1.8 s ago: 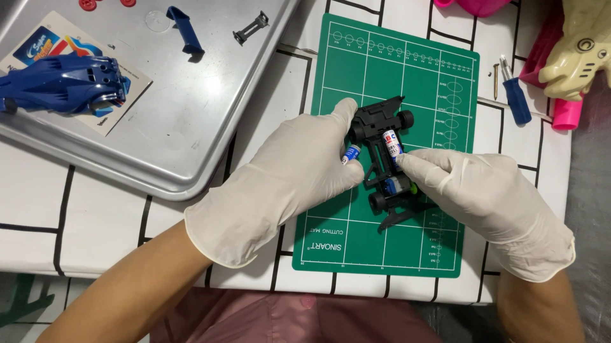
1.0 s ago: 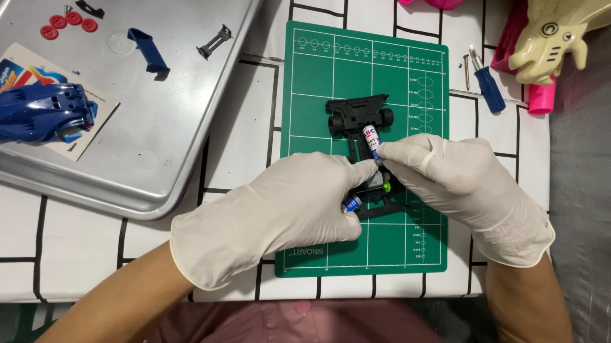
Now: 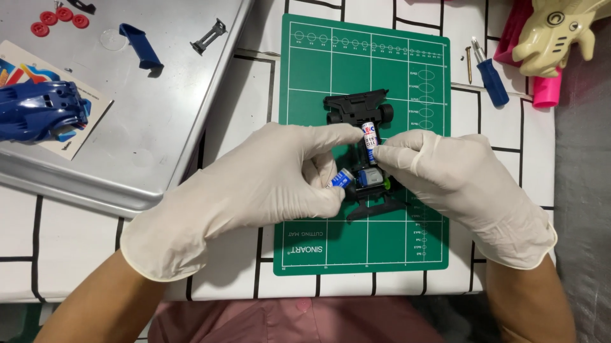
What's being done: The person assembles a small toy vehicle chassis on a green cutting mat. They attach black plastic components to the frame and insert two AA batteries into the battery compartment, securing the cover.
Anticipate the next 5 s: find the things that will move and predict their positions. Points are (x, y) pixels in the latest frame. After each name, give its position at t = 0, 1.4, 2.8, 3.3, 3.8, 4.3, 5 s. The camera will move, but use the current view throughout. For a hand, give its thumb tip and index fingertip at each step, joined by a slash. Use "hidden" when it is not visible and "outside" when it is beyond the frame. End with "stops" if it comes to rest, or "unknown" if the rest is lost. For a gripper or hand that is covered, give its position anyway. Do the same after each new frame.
black toy car chassis: (365, 154) (364, 152) (372, 173) (370, 156) stops
blue and white AA battery: (341, 179) (331, 188) (374, 140) (365, 152) (361, 150) (361, 151) (360, 141)
left hand: (333, 198)/(369, 133) (325, 203)/(354, 132) (372, 147)/(362, 111) (364, 221)/(352, 93) (360, 217)/(356, 99) (360, 217)/(353, 105) (373, 153)/(324, 87)
right hand: (389, 163)/(379, 154) (412, 151)/(376, 153) (372, 162)/(382, 128) (371, 172)/(368, 147) (366, 163)/(361, 149) (366, 166)/(366, 161) (389, 170)/(365, 164)

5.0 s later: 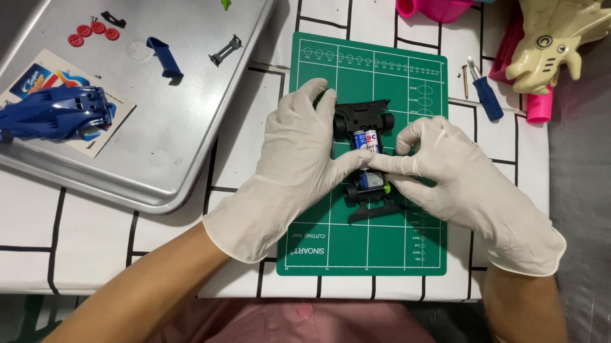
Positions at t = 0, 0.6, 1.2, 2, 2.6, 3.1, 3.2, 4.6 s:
black toy car chassis: (368, 162) (379, 162) (379, 172) (372, 177) (370, 178) (376, 179) (376, 179) (367, 178)
blue and white AA battery: (372, 147) (385, 155) (387, 175) (378, 182) (376, 183) (381, 187) (382, 187) (372, 185)
blue and white AA battery: (361, 147) (372, 154) (372, 173) (364, 181) (362, 182) (368, 183) (368, 183) (360, 182)
left hand: (373, 158)/(328, 96) (386, 158)/(363, 107) (388, 176)/(371, 83) (383, 180)/(370, 93) (379, 181)/(370, 98) (386, 186)/(375, 103) (385, 186)/(376, 103) (380, 183)/(372, 111)
right hand: (388, 174)/(365, 168) (410, 205)/(373, 179) (430, 153)/(422, 100) (386, 158)/(400, 133) (386, 158)/(398, 134) (388, 161)/(405, 146) (392, 159)/(409, 148) (380, 164)/(403, 151)

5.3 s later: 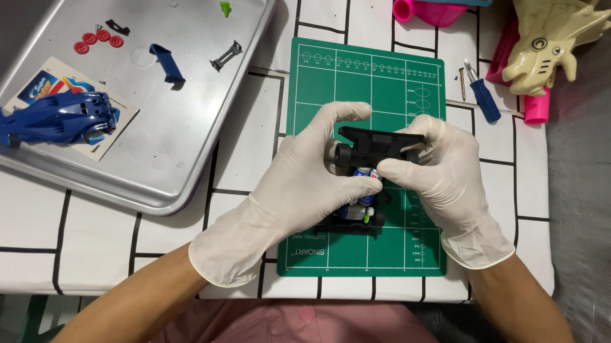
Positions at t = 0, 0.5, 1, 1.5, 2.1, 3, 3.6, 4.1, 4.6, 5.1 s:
black toy car chassis: (365, 180) (366, 180) (370, 182) (353, 160) (347, 160) (349, 174) stops
blue and white AA battery: (370, 188) (372, 188) (376, 190) (361, 156) (354, 152) (353, 163) (353, 170) (352, 165) (361, 157) (375, 153)
blue and white AA battery: (358, 185) (359, 185) (363, 186) (346, 156) (342, 153) (342, 163) (338, 168) (334, 173) hidden hidden
left hand: (375, 185)/(370, 117) (375, 185)/(374, 119) (378, 190)/(378, 125) (367, 159)/(350, 100) (359, 147)/(335, 96) (349, 180)/(345, 136) (332, 169)/(338, 157) (329, 187)/(348, 169) (326, 170)/(348, 161) (327, 145)/(368, 126)
right hand: (379, 166)/(401, 154) (381, 165)/(399, 151) (387, 168)/(407, 155) (401, 128)/(424, 80) (357, 170)/(351, 145) (357, 183)/(349, 131) (362, 176)/(359, 131) (360, 174)/(353, 141) (379, 165)/(361, 171) (378, 160)/(379, 138)

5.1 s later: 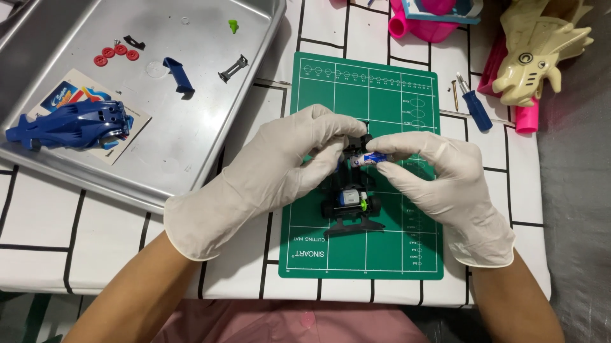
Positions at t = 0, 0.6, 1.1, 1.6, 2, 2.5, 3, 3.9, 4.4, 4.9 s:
blue and white AA battery: (372, 158) (368, 154) (369, 160) (365, 134) (321, 70) hidden outside outside stops
blue and white AA battery: hidden (344, 177) (357, 157) (349, 132) hidden hidden outside outside stops
black plastic battery clip: (233, 69) (233, 69) (233, 69) (233, 69) (233, 69) (233, 69) (233, 69) (233, 69) (249, 53) (350, 155)
left hand: (327, 151)/(365, 133) (366, 164)/(366, 151) (368, 180)/(376, 146) (360, 152)/(366, 124) (318, 96)/(319, 59) (241, 45)/outside (202, 29)/(196, 18) (221, 66)/(228, 58) (236, 47)/(241, 47) (329, 160)/(342, 157)
right hand: (375, 164)/(376, 144) (368, 171)/(379, 133) (372, 168)/(388, 145) (393, 148)/(407, 114) (390, 141)/(404, 93) (401, 136)/(399, 113) (393, 143)/(391, 126) (390, 150)/(384, 131) (396, 143)/(395, 122) (367, 171)/(366, 161)

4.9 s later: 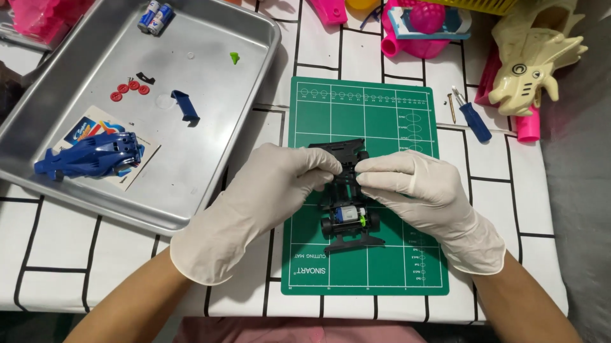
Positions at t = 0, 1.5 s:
left hand: (325, 179)/(338, 175) (342, 192)/(344, 172)

